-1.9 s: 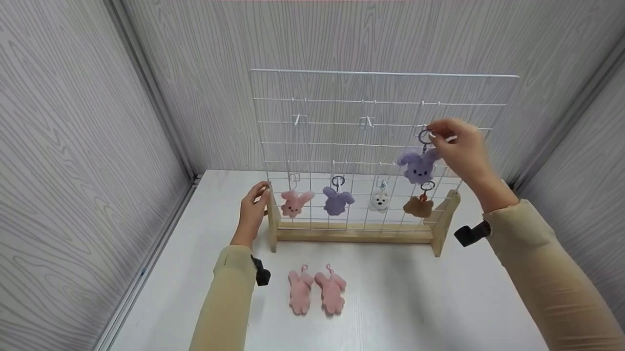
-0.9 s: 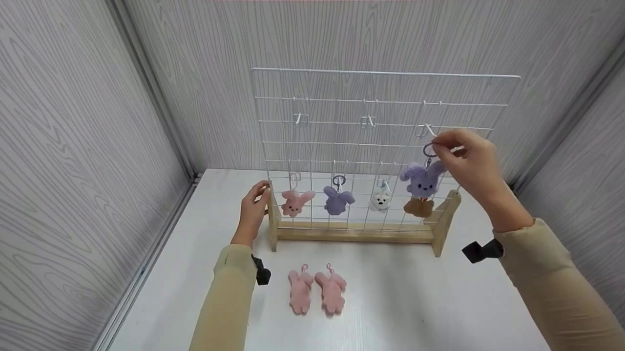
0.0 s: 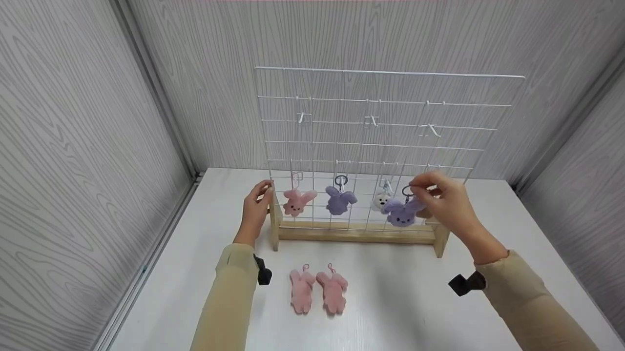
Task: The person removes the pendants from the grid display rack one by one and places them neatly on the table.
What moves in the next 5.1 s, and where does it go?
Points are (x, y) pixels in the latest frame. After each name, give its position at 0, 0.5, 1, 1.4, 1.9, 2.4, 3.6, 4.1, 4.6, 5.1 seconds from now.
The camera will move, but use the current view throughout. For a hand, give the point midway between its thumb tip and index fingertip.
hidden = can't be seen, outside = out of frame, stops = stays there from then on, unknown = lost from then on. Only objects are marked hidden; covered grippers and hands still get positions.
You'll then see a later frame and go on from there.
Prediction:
purple plush bunny keychain: (401, 213) (391, 236) (380, 261) (369, 280) (365, 296) (364, 309) (364, 294) stops
right hand: (408, 183) (396, 209) (382, 236) (374, 255) (368, 271) (365, 285) (364, 264) (360, 262) stops

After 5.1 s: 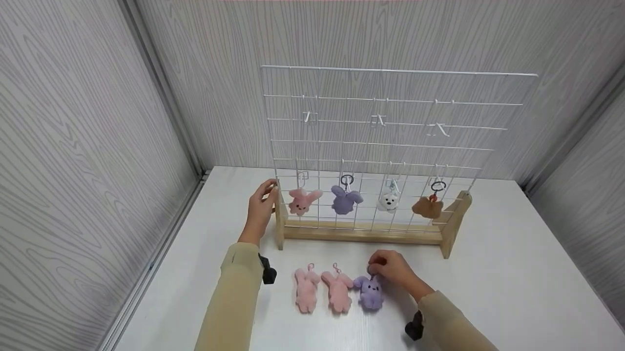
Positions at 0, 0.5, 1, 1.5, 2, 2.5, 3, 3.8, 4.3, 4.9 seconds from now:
right hand: (365, 261) (370, 253) (358, 243) (345, 234) (334, 224) (322, 210) (311, 192) (295, 177) stops

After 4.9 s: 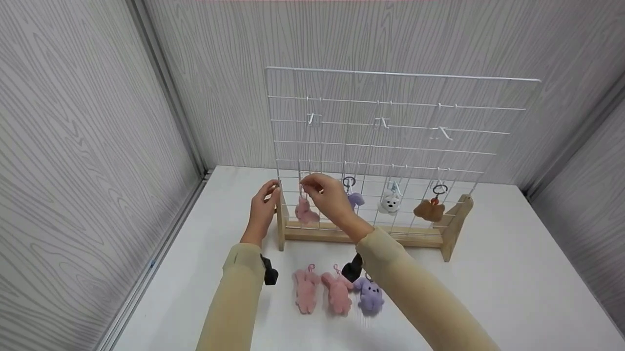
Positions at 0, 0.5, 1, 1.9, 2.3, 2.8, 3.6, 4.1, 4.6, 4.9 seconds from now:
pink plush bunny keychain: (306, 213) (317, 227) (333, 240) (366, 256) (383, 272) (400, 282) (410, 310) (406, 313) (404, 304) (401, 301)
right hand: (299, 181) (312, 195) (332, 208) (367, 227) (386, 242) (404, 255) (415, 286) (412, 286) (406, 271) (402, 265)

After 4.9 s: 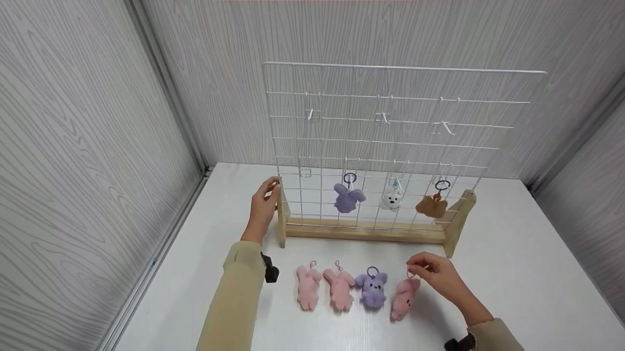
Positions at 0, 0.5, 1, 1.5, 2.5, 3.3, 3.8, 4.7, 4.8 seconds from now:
right hand: (404, 261) (398, 254) (395, 251) (394, 253) (387, 235) (371, 211) (361, 197) (346, 177) (345, 177)

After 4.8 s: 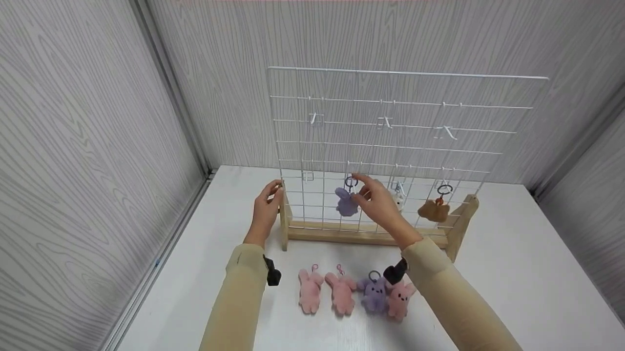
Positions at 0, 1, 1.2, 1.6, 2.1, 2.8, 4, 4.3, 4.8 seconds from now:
purple plush bunny keychain: (347, 203) (351, 215) (353, 216) (355, 217) (364, 243) (390, 250) (433, 291) (437, 301) (438, 321)
right hand: (348, 180) (351, 187) (352, 187) (355, 192) (365, 214) (392, 227) (440, 265) (443, 278) (442, 294)

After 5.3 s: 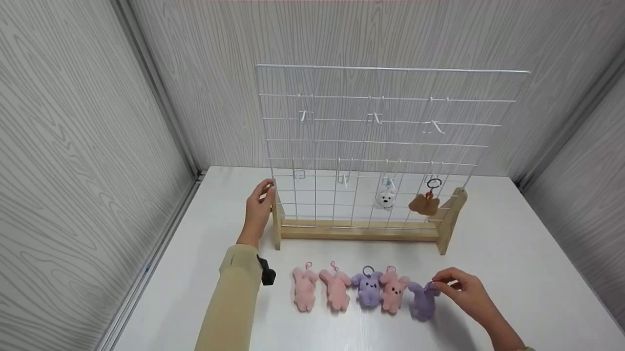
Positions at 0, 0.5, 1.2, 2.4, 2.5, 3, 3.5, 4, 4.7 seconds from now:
right hand: (429, 275) (423, 268) (422, 263) (417, 246) (416, 240) (405, 222) (396, 200) (389, 182) (387, 181)

